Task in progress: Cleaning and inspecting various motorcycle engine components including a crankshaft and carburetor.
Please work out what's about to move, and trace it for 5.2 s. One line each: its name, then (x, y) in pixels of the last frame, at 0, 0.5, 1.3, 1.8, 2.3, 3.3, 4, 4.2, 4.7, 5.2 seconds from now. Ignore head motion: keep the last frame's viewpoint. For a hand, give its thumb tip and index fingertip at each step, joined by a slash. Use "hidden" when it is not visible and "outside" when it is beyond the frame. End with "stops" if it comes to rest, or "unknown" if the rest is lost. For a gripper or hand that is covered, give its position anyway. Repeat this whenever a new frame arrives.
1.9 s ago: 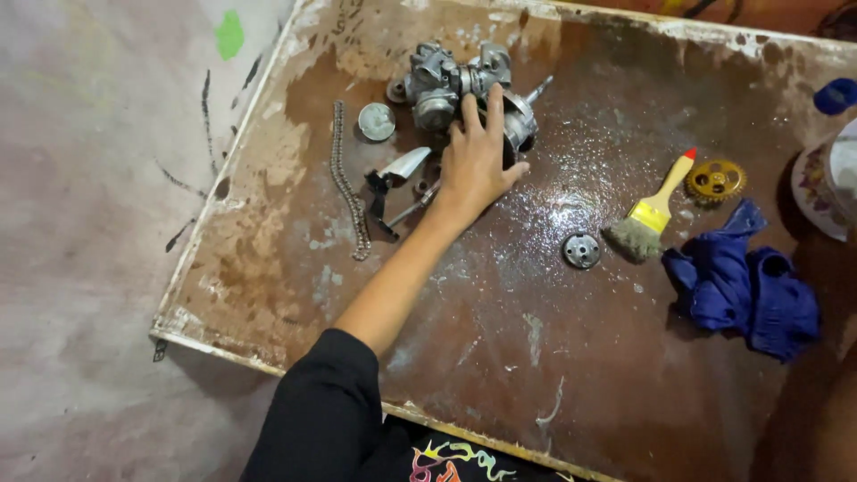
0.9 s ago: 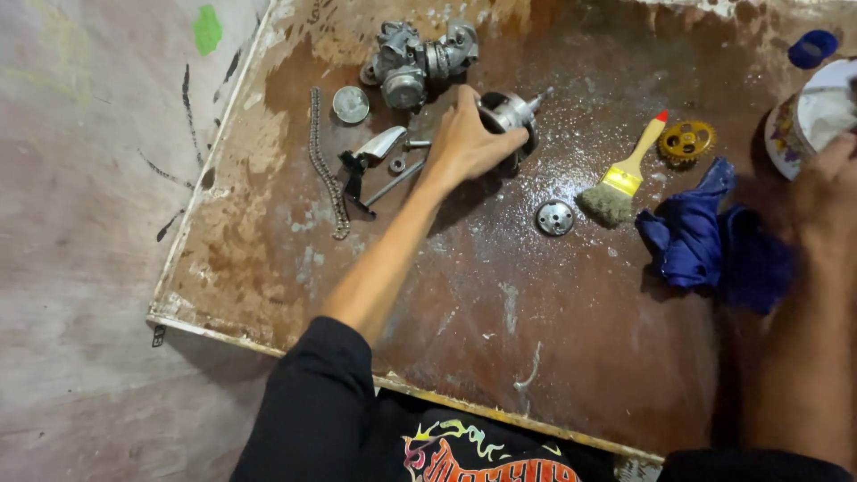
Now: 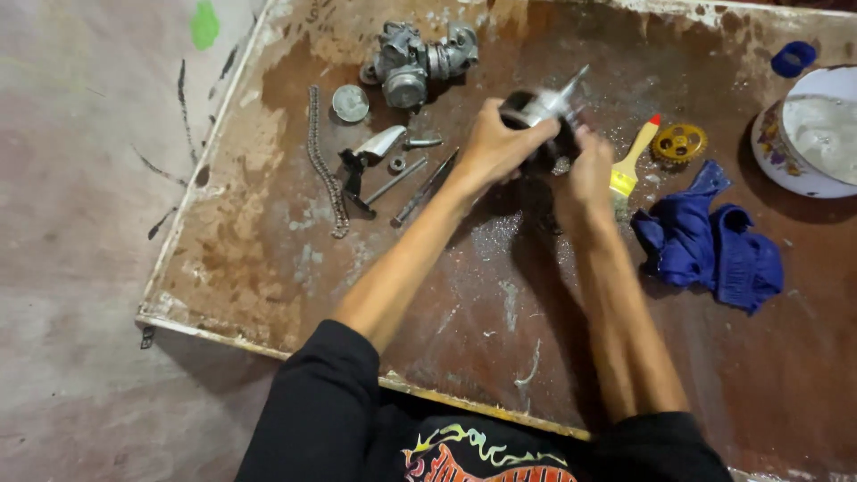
metal crankshaft with connecting rod: (538, 118) (582, 100) (581, 115) (539, 152) (544, 166) (530, 128) (546, 112) (552, 117) (547, 126) (555, 134)
folded brown sandpaper: (574, 125) (624, 44) (620, 112) (565, 98) (571, 132) (545, 97) outside (853, 153) outside (820, 82)
left hand: (554, 127)/(538, 128) (595, 89)/(562, 104) (587, 138)/(582, 86) (545, 188)/(510, 140) (544, 198)/(529, 153) (531, 167)/(532, 91) (534, 145)/(544, 67) (543, 154)/(546, 54) (551, 166)/(536, 55) (542, 180)/(541, 79)
right hand: (582, 128)/(561, 124) (632, 60)/(623, 56) (614, 127)/(617, 96) (573, 110)/(568, 94) (583, 151)/(568, 125) (560, 87)/(547, 128) (856, 106)/(855, 104) (849, 158)/outside outside (812, 117)/(803, 101)

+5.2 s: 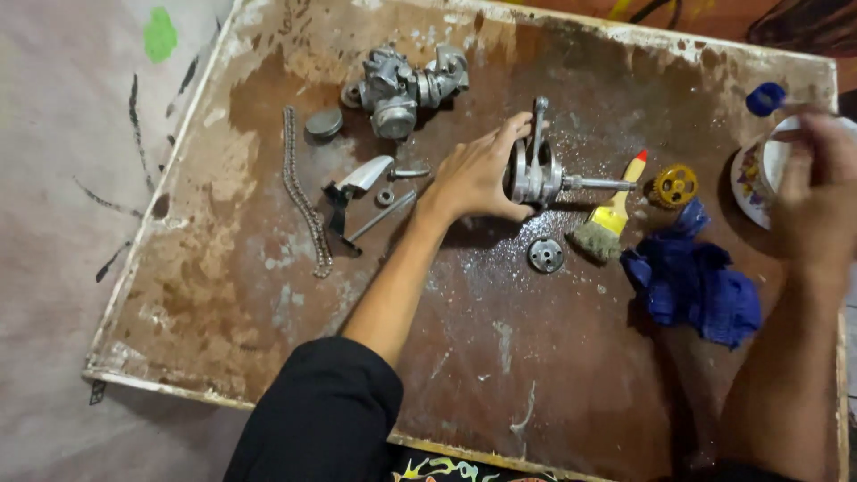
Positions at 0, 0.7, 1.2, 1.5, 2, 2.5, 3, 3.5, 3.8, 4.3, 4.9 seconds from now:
metal crankshaft with connecting rod: (537, 175) (531, 181) (526, 180) (527, 181) (523, 183) (525, 188) (522, 186) (527, 183) (501, 183) (505, 185) (503, 177)
folded brown sandpaper: (790, 133) (555, 130) (545, 155) (534, 165) (533, 172) (533, 179) (526, 177) (539, 163) (506, 166) stops
left hand: (525, 222)/(522, 118) (519, 223)/(530, 127) (523, 226)/(529, 137) (516, 210)/(531, 138) (520, 205)/(524, 137) (516, 210)/(520, 149) (518, 206)/(513, 143) (517, 213)/(517, 144) (499, 207)/(490, 146) (474, 206)/(495, 140) (491, 207)/(486, 128)
right hand: (782, 165)/(774, 150) (568, 161)/(564, 121) (534, 199)/(544, 147) (520, 199)/(541, 147) (496, 194)/(543, 151) (509, 223)/(541, 174) (529, 209)/(535, 171) (537, 209)/(536, 162) (511, 205)/(512, 161) (510, 191)/(517, 181) (506, 177)/(513, 176)

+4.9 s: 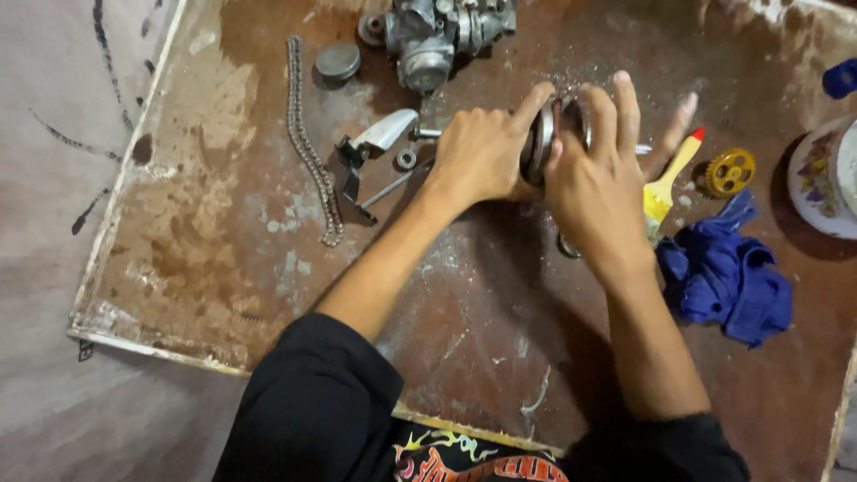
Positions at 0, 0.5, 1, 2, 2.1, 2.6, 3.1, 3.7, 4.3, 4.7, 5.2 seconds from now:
metal crankshaft with connecting rod: (549, 139) (545, 134) (551, 138) (585, 189) (581, 185) (527, 131) (539, 127) (537, 133) (539, 135) (523, 135) (515, 139)
folded brown sandpaper: (558, 120) (558, 114) (572, 145) (637, 199) (630, 178) (574, 123) (549, 126) (547, 146) (550, 147) (543, 79) (501, 102)
left hand: (529, 172)/(539, 78) (526, 174)/(517, 86) (537, 188)/(514, 87) (600, 223)/(562, 210) (594, 210)/(558, 207) (545, 162)/(490, 105) (531, 176)/(511, 82) (522, 189)/(513, 90) (523, 189)/(514, 89) (529, 194)/(500, 89) (516, 159)/(491, 127)
right hand: (560, 142)/(565, 141) (544, 142)/(561, 147) (610, 169)/(593, 130) (646, 212)/(637, 185) (635, 198)/(626, 171) (589, 137)/(571, 115) (544, 173)/(545, 131) (579, 173)/(553, 138) (564, 179)/(552, 151) (556, 113)/(547, 87) (539, 139)/(515, 107)

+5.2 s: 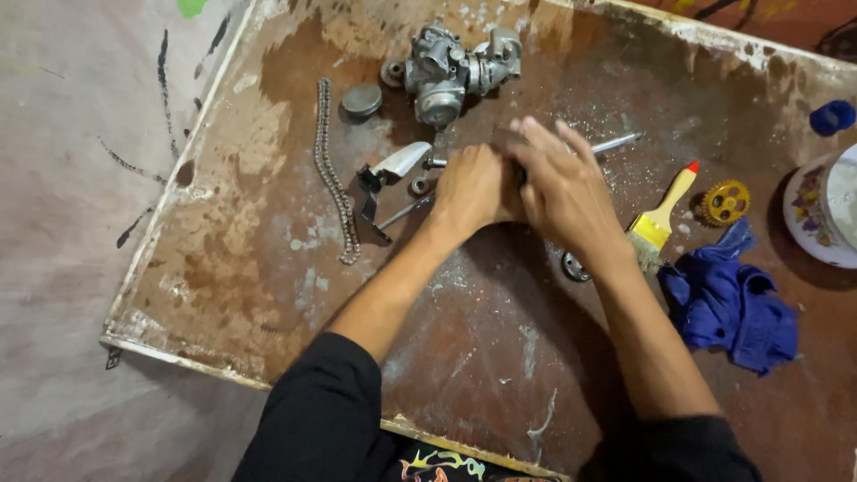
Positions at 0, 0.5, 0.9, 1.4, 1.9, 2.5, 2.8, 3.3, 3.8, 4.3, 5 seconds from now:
metal crankshaft with connecting rod: (520, 171) (514, 170) (521, 182) (525, 166) (527, 169) (537, 168) stops
folded brown sandpaper: (506, 138) (512, 132) (519, 122) (529, 110) (536, 149) (549, 178) (547, 176) (551, 184) (548, 181) (545, 190) (547, 205)
left hand: (521, 190)/(497, 161) (540, 220)/(491, 149) (543, 214)/(495, 163) (539, 218)/(490, 160) (540, 208)/(489, 155) (531, 215)/(492, 137) (528, 223)/(490, 141) (539, 226)/(495, 136) (538, 233)/(496, 135) (527, 209)/(493, 129) (531, 222)/(494, 128)
right hand: (541, 171)/(519, 142) (519, 157)/(517, 134) (512, 151)/(509, 137) (522, 127)/(517, 125) (541, 191)/(539, 166) (542, 207)/(538, 181) (531, 213)/(543, 179) (546, 218)/(543, 191) (560, 208)/(541, 195) (547, 218)/(537, 194) (567, 220)/(551, 185)

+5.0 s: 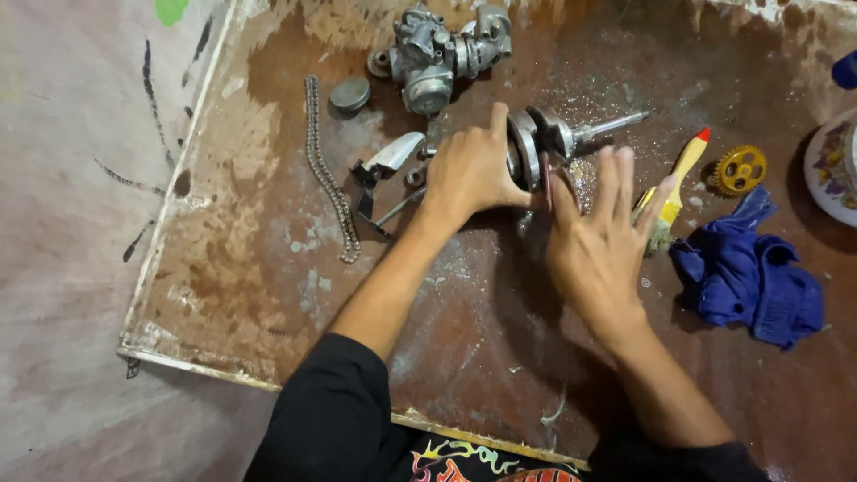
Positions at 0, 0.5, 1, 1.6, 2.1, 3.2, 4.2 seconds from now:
folded brown sandpaper: (550, 183) (674, 173) (557, 174) (560, 173) (550, 171) (544, 150) (551, 147)
right hand: (573, 198)/(554, 162) (664, 176)/(663, 159) (562, 196)/(554, 171) (552, 189)/(540, 155) (555, 210)/(537, 165) (550, 197)/(538, 156) (558, 192)/(548, 147)

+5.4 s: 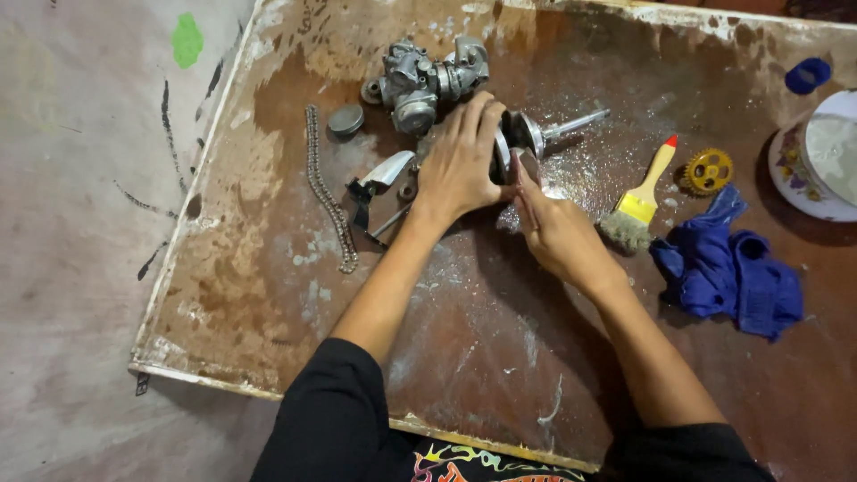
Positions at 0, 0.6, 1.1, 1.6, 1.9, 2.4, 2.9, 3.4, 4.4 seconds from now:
folded brown sandpaper: (528, 171) (520, 154) (522, 167) (524, 149) (560, 239) (538, 151) (532, 154) (543, 178) (529, 142)
left hand: (519, 189)/(488, 107) (504, 192)/(496, 111) (493, 190)/(492, 113) (503, 187)/(497, 110) (525, 191)/(494, 112) (529, 194)/(490, 101) (508, 183)/(493, 101) (521, 191)/(491, 102) (509, 181)/(522, 97)
right hand: (516, 199)/(513, 152) (511, 193)/(517, 148) (515, 193)/(515, 151) (519, 187)/(519, 144) (558, 268)/(558, 257) (565, 187)/(547, 192) (535, 186)/(530, 191) (557, 190)/(566, 176) (544, 156)/(533, 139)

